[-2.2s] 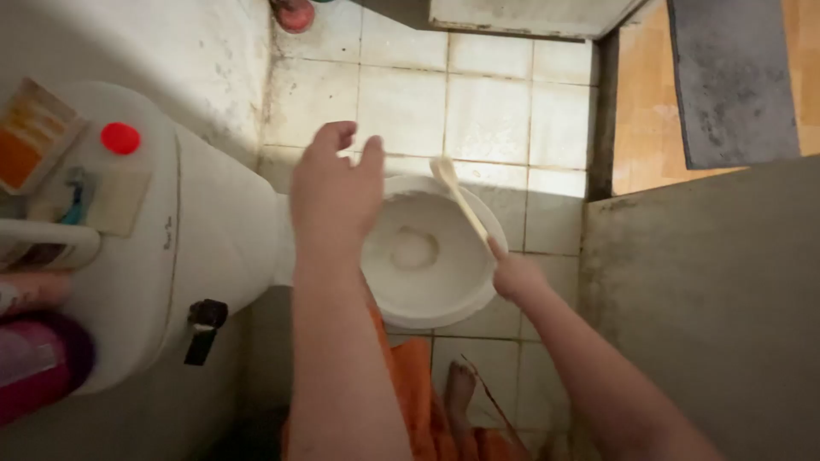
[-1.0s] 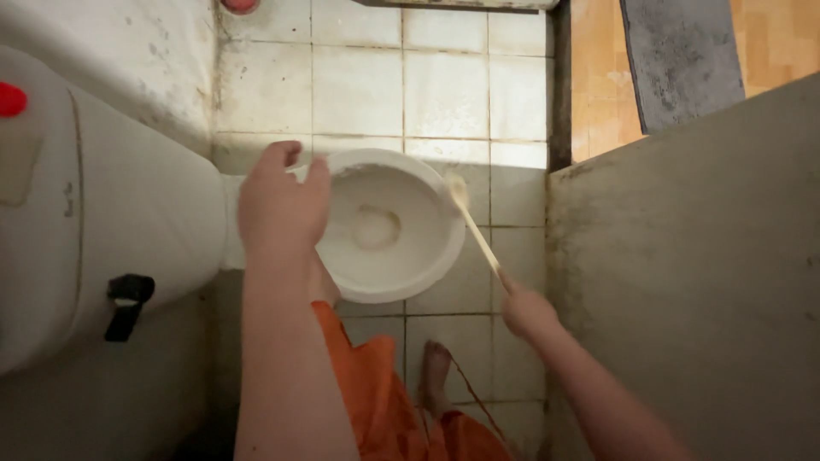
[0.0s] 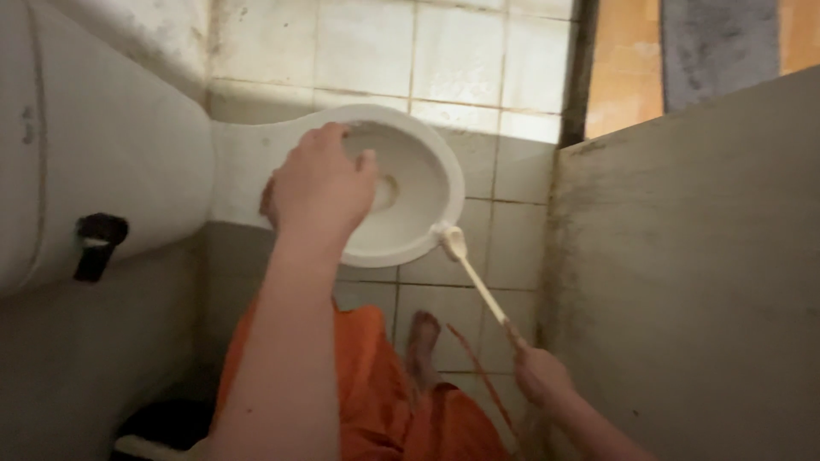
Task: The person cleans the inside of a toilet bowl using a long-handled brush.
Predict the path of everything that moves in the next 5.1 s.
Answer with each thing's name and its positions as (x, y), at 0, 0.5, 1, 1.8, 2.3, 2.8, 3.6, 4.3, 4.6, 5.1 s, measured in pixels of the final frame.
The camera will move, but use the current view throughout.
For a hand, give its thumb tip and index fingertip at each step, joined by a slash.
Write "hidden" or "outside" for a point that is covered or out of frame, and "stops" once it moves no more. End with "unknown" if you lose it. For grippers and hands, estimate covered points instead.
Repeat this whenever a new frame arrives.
cream long-handled toilet brush: (491, 302) (486, 308) (446, 308) (359, 237) (381, 263) (384, 271) (371, 252) (385, 250) (423, 269) (433, 270)
left hand: (366, 157)/(340, 135) (355, 146)/(331, 128) (281, 118)/(254, 104) (208, 104)/(186, 93) (242, 96)/(217, 84) (228, 85)/(202, 75) (241, 73)/(216, 64) (227, 65)/(199, 55) (234, 61)/(208, 51) (236, 54)/(209, 42)
right hand: (518, 355)/(506, 318) (520, 362)/(507, 325) (488, 357)/(469, 321) (392, 279)/(381, 252) (407, 301)/(400, 275) (396, 292)/(382, 263) (382, 273)/(372, 242) (398, 272)/(388, 246) (440, 291)/(430, 264) (453, 291)/(438, 265)

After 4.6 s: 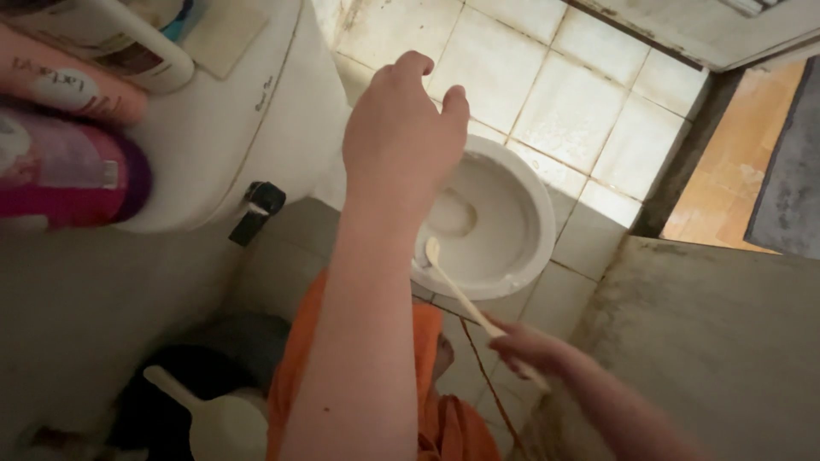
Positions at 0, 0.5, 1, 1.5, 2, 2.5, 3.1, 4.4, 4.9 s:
cream long-handled toilet brush: (477, 314) (489, 321) (507, 321) (452, 285) (447, 236) (447, 202) (475, 195) (511, 195) (523, 203)
left hand: (454, 91)/(422, 66) (461, 86)/(428, 58) (454, 78)/(420, 53) (455, 77)/(420, 51) (460, 74)/(427, 48) (475, 73)/(441, 49) (492, 69)/(460, 42) (510, 70)/(478, 41) (513, 73)/(481, 48)
right hand: (489, 344)/(482, 310) (506, 352)/(493, 316) (527, 353)/(509, 317) (466, 321)/(454, 282) (440, 254)/(440, 258) (448, 214)/(455, 229) (487, 203)/(493, 216) (544, 206)/(551, 217) (555, 207)/(565, 227)

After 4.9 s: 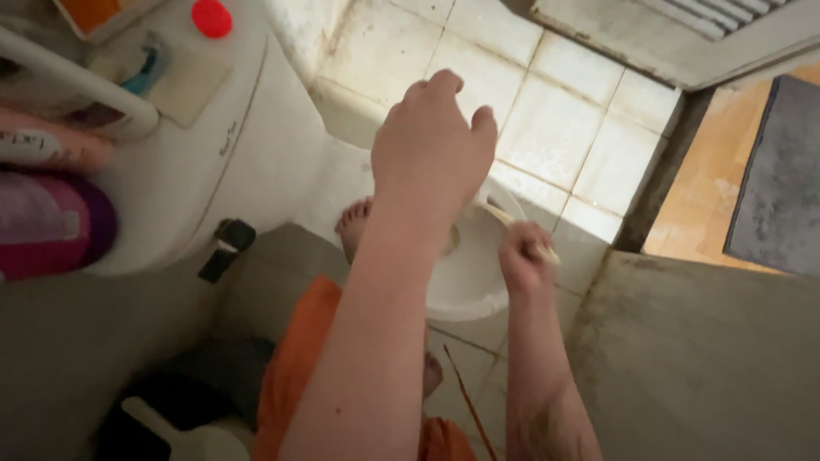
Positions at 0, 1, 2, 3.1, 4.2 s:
cream long-handled toilet brush: (507, 220) (509, 254) (537, 253) (532, 277) (448, 311)
left hand: (484, 110)/(454, 85) (494, 114)/(468, 92) (473, 104)/(444, 79) (478, 95)/(445, 68) (476, 81)/(446, 56)
right hand: (538, 224)/(549, 244) (520, 254)/(515, 261) (565, 285)/(539, 257) (539, 303)/(543, 304) (467, 335)/(454, 310)

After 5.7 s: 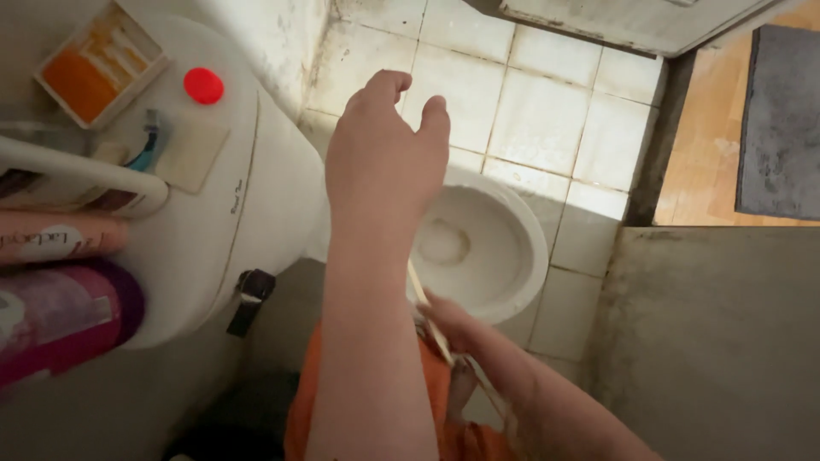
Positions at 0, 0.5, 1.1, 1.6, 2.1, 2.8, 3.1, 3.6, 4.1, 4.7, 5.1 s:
cream long-handled toilet brush: (424, 305) (433, 323) (431, 284) (426, 256) (439, 281) (431, 295) (436, 303) (438, 316) (433, 306) (438, 283) (441, 306)
left hand: (433, 102)/(401, 83) (429, 100)/(395, 80) (428, 101)/(393, 79) (420, 94)/(384, 73) (431, 86)/(396, 64) (436, 77)/(400, 56) (452, 83)/(415, 61) (455, 82)/(417, 58) (439, 88)/(403, 68) (437, 77)/(401, 54) (451, 79)/(413, 58)
right hand: (421, 303)/(418, 289) (441, 340)/(431, 318) (432, 287)/(428, 284) (421, 253)/(419, 269) (428, 259)/(419, 274) (431, 289)/(417, 292) (420, 272)/(408, 284) (418, 294)/(410, 304) (421, 286)/(412, 283) (431, 274)/(420, 289) (427, 298)/(407, 292)

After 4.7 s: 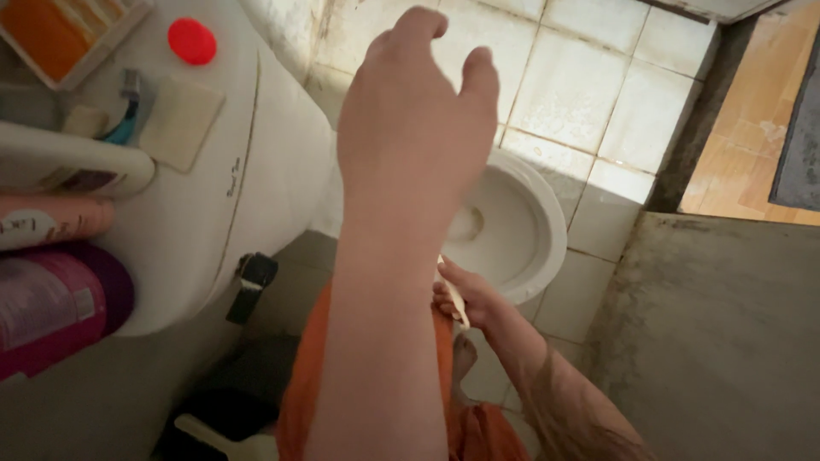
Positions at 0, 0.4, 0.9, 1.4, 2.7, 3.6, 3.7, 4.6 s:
cream long-handled toilet brush: (443, 268) (446, 293) (450, 311) (466, 298) (520, 288) (507, 307) (489, 300) (482, 301)
left hand: (478, 48)/(433, 15) (495, 52)/(447, 21) (497, 59)/(453, 26) (476, 66)/(429, 33) (483, 78)/(439, 50) (473, 76)/(428, 48) (471, 81)/(426, 53) (465, 85)/(423, 58)
right hand: (436, 258)/(424, 273) (432, 283)/(411, 276) (445, 313)/(441, 295) (471, 316)/(463, 291) (542, 306)/(521, 284) (519, 327)/(500, 298) (499, 321)/(485, 292) (496, 323)/(480, 294)

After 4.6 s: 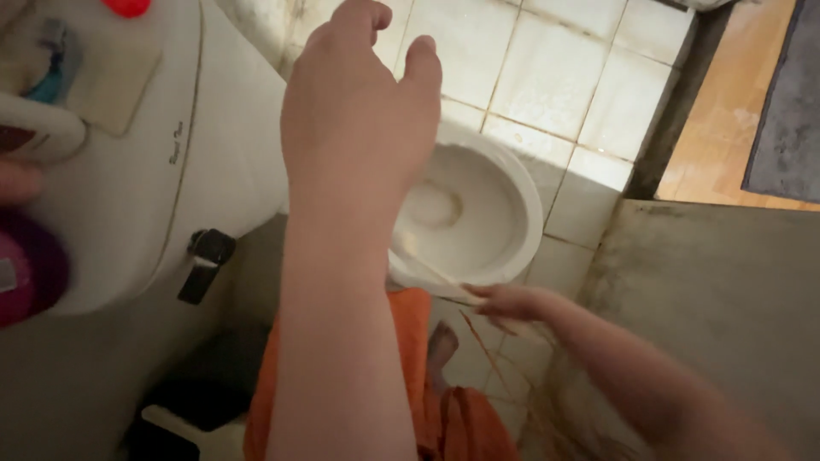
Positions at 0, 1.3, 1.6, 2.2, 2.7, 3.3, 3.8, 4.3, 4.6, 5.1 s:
cream long-handled toilet brush: (464, 289) (520, 272) (474, 260) (528, 244) (524, 213) (511, 260) (428, 219) (449, 211) (410, 265) (427, 237)
left hand: (416, 51)/(377, 25) (436, 41)/(391, 12) (457, 39)/(416, 10) (434, 45)/(390, 17) (451, 36)/(407, 7) (476, 36)/(432, 5) (466, 35)/(423, 7) stops
right hand: (477, 311)/(461, 282) (533, 284)/(520, 268) (498, 275)/(492, 269) (546, 262)/(536, 253) (547, 235)/(532, 217) (517, 274)/(511, 262) (424, 220)/(424, 228) (455, 210)/(450, 216) (399, 230)/(391, 232) (415, 215)/(410, 222)

